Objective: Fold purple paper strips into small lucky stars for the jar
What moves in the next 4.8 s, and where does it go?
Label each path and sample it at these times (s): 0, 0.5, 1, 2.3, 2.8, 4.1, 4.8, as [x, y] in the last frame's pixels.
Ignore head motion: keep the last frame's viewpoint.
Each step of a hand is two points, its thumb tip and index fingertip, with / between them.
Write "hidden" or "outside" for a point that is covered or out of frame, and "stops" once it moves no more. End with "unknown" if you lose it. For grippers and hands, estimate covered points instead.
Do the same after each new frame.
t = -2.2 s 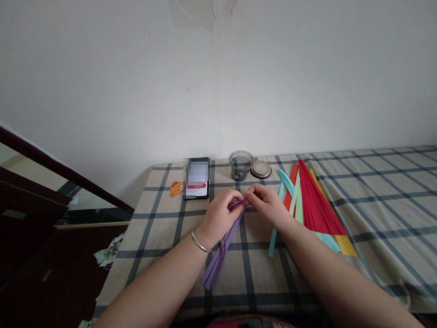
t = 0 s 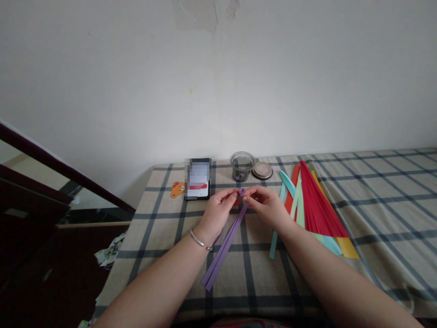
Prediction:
right hand: [243, 198]/[243, 197] [243, 197]/[241, 197] [244, 197]/[247, 196] [243, 196]/[241, 194] [245, 194]/[246, 198] [246, 196]/[247, 199] [247, 195]/[253, 199]

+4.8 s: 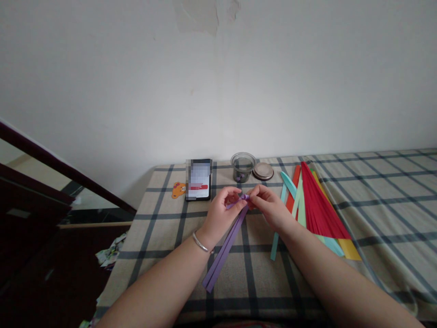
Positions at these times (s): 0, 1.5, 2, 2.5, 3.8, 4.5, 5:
left hand: [243, 201]/[240, 193] [243, 198]/[241, 198] [243, 198]/[241, 203] [244, 198]/[241, 199] [244, 201]/[242, 201] [244, 199]/[243, 201] [242, 197]/[239, 204]
right hand: [248, 197]/[254, 200] [248, 197]/[253, 200] [247, 193]/[251, 199] [247, 196]/[252, 201] [243, 198]/[244, 198] [245, 197]/[248, 197] [244, 198]/[248, 196]

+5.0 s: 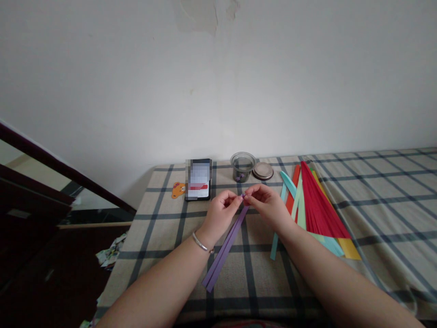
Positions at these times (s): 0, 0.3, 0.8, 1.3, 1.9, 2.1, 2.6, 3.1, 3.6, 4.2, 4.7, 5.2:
purple paper strip: [243, 197] [243, 196] [244, 197] [242, 195] [244, 196] [243, 197] [242, 197] [244, 199] [244, 199] [243, 193] [244, 186] [251, 188]
left hand: [242, 197]/[239, 204] [239, 195]/[239, 201] [242, 198]/[242, 197] [241, 196]/[238, 191] [241, 195]/[239, 198] [241, 196]/[239, 196] [240, 195]/[240, 196] [241, 197]/[242, 199] [241, 198]/[244, 196] [242, 199]/[242, 191] [237, 197]/[236, 194] [242, 200]/[243, 200]

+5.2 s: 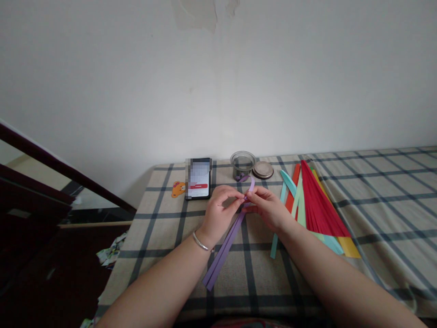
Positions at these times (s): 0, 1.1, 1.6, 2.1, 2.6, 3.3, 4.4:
purple paper strip: [251, 187] [256, 195] [262, 189] [257, 190] [257, 193] [250, 195] [258, 192]

